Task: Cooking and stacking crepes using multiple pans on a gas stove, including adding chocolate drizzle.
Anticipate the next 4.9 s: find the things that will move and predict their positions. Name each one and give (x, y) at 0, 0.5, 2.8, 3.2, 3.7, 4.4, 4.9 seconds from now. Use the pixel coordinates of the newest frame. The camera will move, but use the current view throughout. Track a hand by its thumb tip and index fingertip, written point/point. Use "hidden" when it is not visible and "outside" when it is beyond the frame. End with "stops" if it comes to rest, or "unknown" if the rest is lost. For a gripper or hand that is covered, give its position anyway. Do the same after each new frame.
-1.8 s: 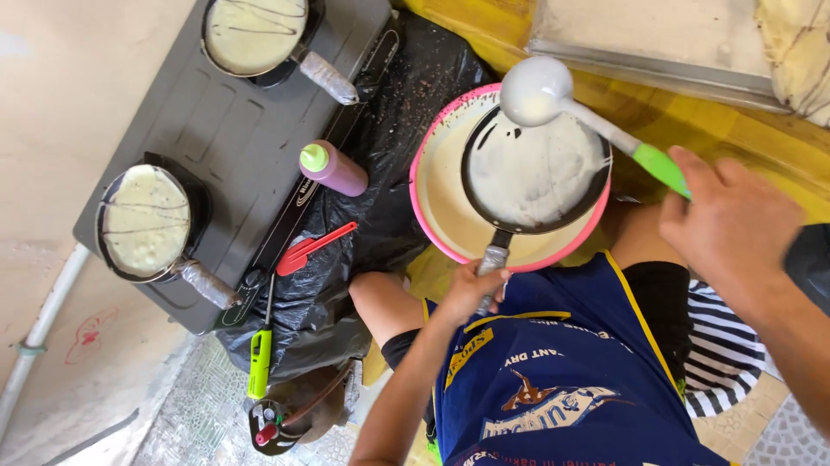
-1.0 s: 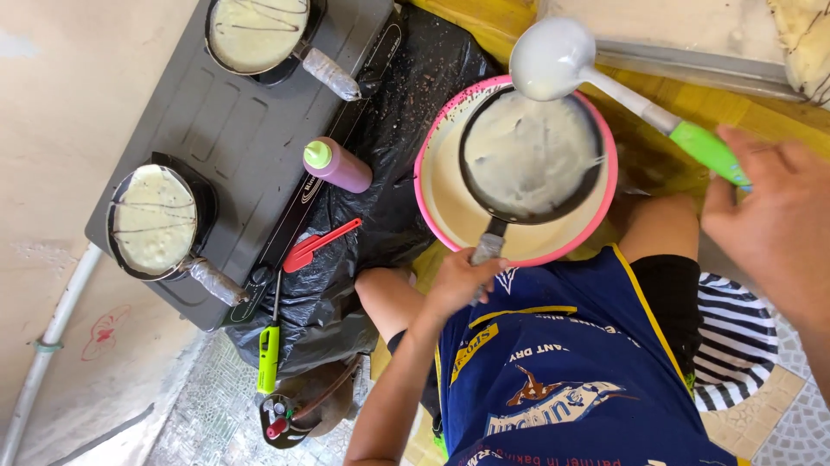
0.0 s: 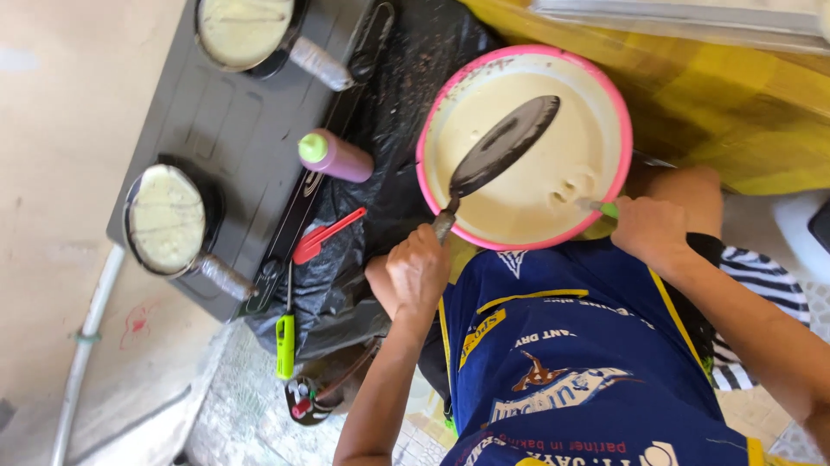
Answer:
black frying pan with wrapped handle: (503, 146) (468, 150) (169, 219) stops
black frying pan with wrapped handle: (166, 220) (166, 220) outside (424, 29) (259, 285) (476, 197) (480, 177)
ladle with green handle: (599, 207) (632, 212) stops
purple squeeze bottle with green cap: (336, 157) (336, 157) (336, 157) (336, 157) (336, 157) (534, 178) (607, 209)
left hand: (454, 228)/(429, 248) (460, 235)/(442, 240) (302, 271)/(306, 265) (565, 228)/(529, 174) (386, 364)/(374, 356) (476, 282)/(475, 309) (475, 270)/(480, 293)
right hand: (626, 229)/(623, 215) (478, 241)/(472, 215) outside (585, 160)/(550, 188) (363, 197)/(374, 123) (514, 206)/(511, 156) (563, 225)/(581, 175)

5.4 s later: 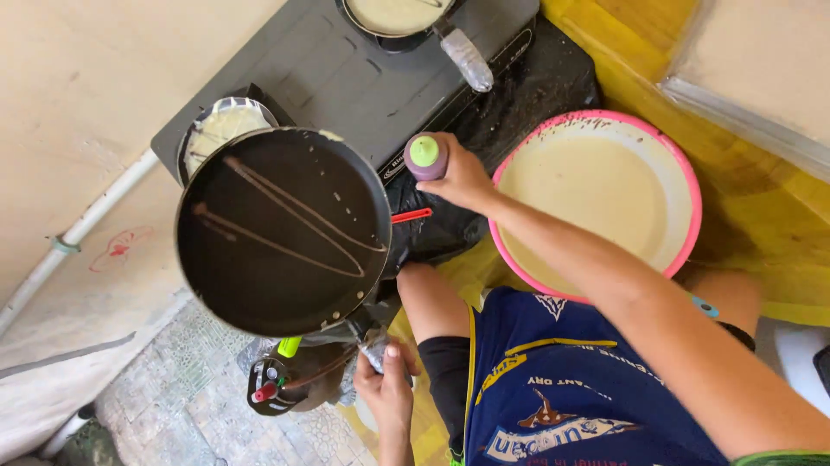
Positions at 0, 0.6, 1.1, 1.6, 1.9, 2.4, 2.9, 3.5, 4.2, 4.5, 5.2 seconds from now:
black frying pan with wrapped handle: (284, 232) (529, 218) (548, 206) (582, 188) (548, 170) (542, 140) (635, 211) (664, 199) (630, 199) (606, 210) (575, 211)
ladle with green handle: (702, 306) (659, 278) (732, 227) (691, 214) (704, 168) (696, 194) (711, 201) (789, 186) (691, 268) (681, 282) (679, 292)
left hand: (394, 345)/(404, 355) (503, 314)/(497, 341) (510, 282)/(487, 303) (540, 245)/(535, 280) (518, 236)/(522, 268) (556, 260)/(557, 276) (592, 247)/(574, 278) (599, 288)/(586, 308) (548, 267)/(519, 280) (536, 268)/(510, 277) (541, 286)/(539, 310)
right hand: (423, 191)/(438, 138) (696, 295)/(706, 310) (806, 260)/(810, 258) (773, 262)/(767, 236) (786, 229)/(784, 203) (794, 260)/(786, 230) (789, 265)/(791, 229) outside (739, 310)/(729, 303) (708, 304)/(701, 301) (540, 69)/(540, 58)

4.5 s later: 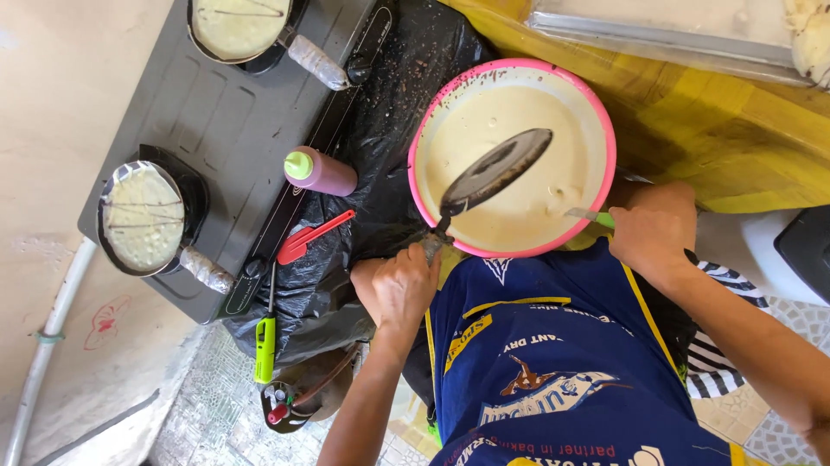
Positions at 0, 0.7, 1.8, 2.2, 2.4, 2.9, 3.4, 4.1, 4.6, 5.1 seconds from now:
black frying pan with wrapped handle: (497, 172) (483, 182) (236, 16) (243, 36) stops
black frying pan with wrapped handle: (240, 21) (240, 21) (623, 30) outside outside outside (223, 261) (404, 215) (492, 199) (309, 200)
purple squeeze bottle with green cap: (322, 172) (322, 172) (322, 172) (322, 172) (322, 172) (322, 172) (322, 172) (503, 227) (585, 175) (418, 138)
left hand: (441, 249)/(417, 265) (462, 261)/(468, 284) (264, 65)/(305, 71) (465, 198)/(492, 219) (476, 213)/(498, 227) (555, 190)/(553, 177) (388, 314)/(367, 297) (431, 307)/(423, 323) (494, 292)/(483, 304) (383, 313)/(379, 326)
right hand: (625, 232)/(621, 230) (371, 62)/(380, 46) (708, 157)/(651, 140) outside outside (773, 73)/(805, 57) (384, 262)/(392, 260) (467, 259)/(469, 202) (551, 219)/(569, 167) (402, 167)/(412, 104)

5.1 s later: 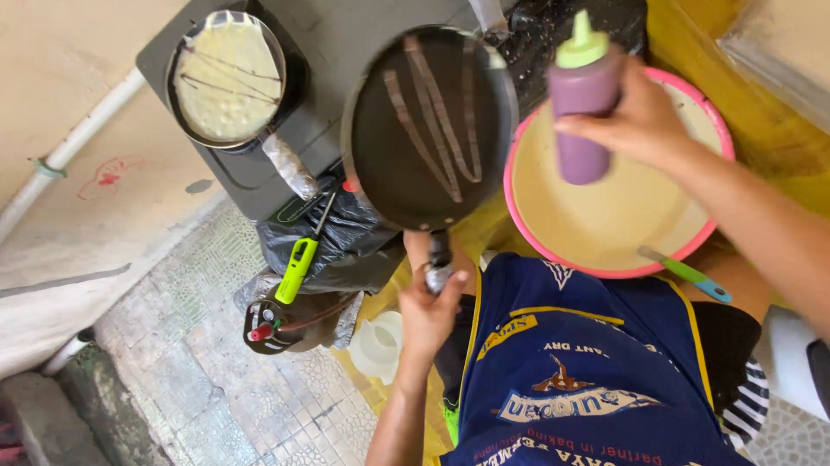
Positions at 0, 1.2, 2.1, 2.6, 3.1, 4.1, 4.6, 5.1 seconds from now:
black frying pan with wrapped handle: (429, 127) (586, 164) (588, 133) (610, 84) (670, 184) (727, 172) (679, 158) (634, 163)
ladle with green handle: (682, 271) (766, 200) (756, 127) (746, 173) (738, 186) outside (726, 249) (654, 259)
purple squeeze bottle with green cap: (585, 106) (442, 108) stops
left hand: (462, 275)/(449, 286) (527, 245)/(495, 254) (533, 202)/(532, 229) (583, 219)/(582, 235) (614, 223)/(587, 245) (619, 275)/(605, 283) (560, 229)/(538, 224) (538, 241)/(521, 240)
right hand: (558, 130)/(595, 66) outside (819, 209)/outside outside (802, 251)/(810, 221) outside (765, 284)/(756, 281) (664, 280)/(665, 275)

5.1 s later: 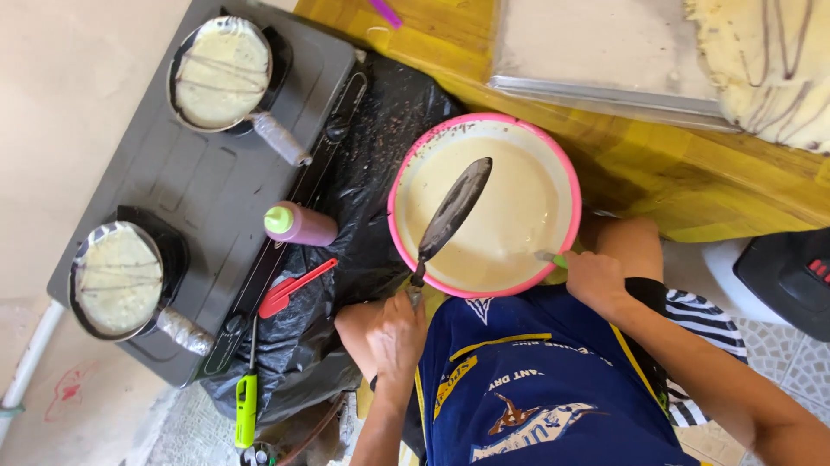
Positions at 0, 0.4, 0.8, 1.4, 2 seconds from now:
black frying pan with wrapped handle: (117, 281) (117, 281) (110, 284) (136, 200) (737, 64)
black frying pan with wrapped handle: (455, 208) (450, 213) (442, 235) (90, 289) (120, 283)
left hand: (422, 299)/(405, 305) (455, 299)/(450, 309) (443, 322)/(445, 330) (177, 321)/(197, 325) (244, 309)/(262, 325)
right hand: (569, 272)/(571, 266) (430, 288)/(425, 275) (158, 338)/(186, 334) (284, 281)/(267, 289) (704, 224)/(703, 210)

